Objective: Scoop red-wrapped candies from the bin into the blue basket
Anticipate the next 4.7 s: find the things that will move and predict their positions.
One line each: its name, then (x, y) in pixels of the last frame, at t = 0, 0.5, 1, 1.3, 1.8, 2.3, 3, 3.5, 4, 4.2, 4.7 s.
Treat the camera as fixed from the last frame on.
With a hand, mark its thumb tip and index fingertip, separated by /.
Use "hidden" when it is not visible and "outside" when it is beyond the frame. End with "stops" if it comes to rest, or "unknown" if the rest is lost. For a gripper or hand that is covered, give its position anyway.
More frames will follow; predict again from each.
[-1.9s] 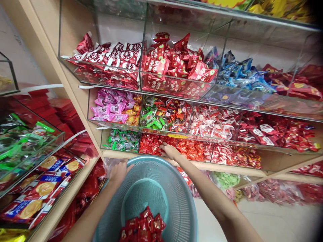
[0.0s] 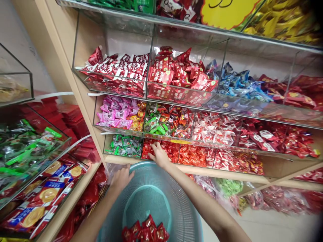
blue plastic basket: (149, 208) (148, 205) (148, 200) (148, 203) (148, 204) (149, 203) (149, 205) (149, 206) (148, 221) stops
handful of red-wrapped candies: hidden hidden hidden hidden hidden hidden (152, 145) (153, 161) (154, 187) (154, 213) hidden
right hand: (149, 154)/(150, 146) (150, 139)/(148, 136) (145, 138)/(146, 135) (146, 143)/(149, 140) (152, 146)/(150, 142) (149, 152)/(144, 143) (149, 145)/(148, 141) unknown

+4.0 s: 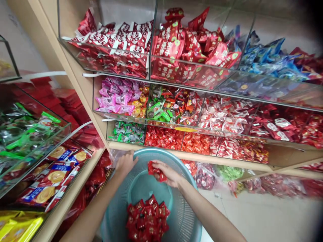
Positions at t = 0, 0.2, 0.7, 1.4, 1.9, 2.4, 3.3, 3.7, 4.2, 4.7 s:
blue plastic basket: (150, 200) (150, 203) (151, 202) (151, 202) (151, 201) (150, 196) (150, 190) stops
handful of red-wrapped candies: (157, 172) (157, 195) hidden hidden hidden hidden hidden hidden hidden hidden
right hand: (154, 164)/(151, 164) (152, 194)/(150, 191) (160, 224)/(155, 217) (150, 213)/(146, 205) (135, 230)/(132, 220) (139, 204)/(139, 192) (148, 142)/(146, 135) (147, 143)/(146, 134) (147, 141)/(146, 134) (147, 139)/(146, 134)

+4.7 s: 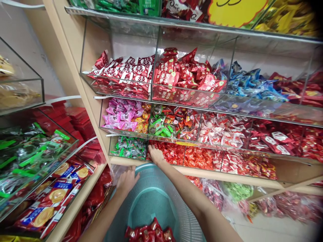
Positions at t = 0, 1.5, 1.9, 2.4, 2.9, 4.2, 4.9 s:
blue plastic basket: (152, 210) (153, 217) (153, 217) (153, 217) (154, 218) (153, 221) (153, 217)
right hand: (149, 153)/(149, 148) outside outside outside outside outside unknown

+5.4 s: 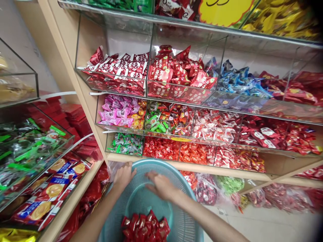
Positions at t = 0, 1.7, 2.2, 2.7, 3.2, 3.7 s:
blue plastic basket: (150, 207) (149, 201) (150, 200) (150, 202) (150, 206) (149, 210)
handful of red-wrapped candies: hidden hidden hidden (163, 143) (158, 166) (148, 218)
right hand: (147, 186)/(145, 177) (153, 147)/(155, 138) unknown

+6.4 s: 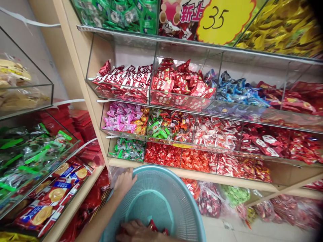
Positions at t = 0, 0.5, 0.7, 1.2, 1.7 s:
blue plastic basket: (151, 211) (151, 210) (151, 210) (151, 206) (150, 204)
right hand: outside/(117, 240) outside/(117, 240) (132, 216)/(129, 194) (156, 157)/(159, 151) (157, 150)/(159, 151)

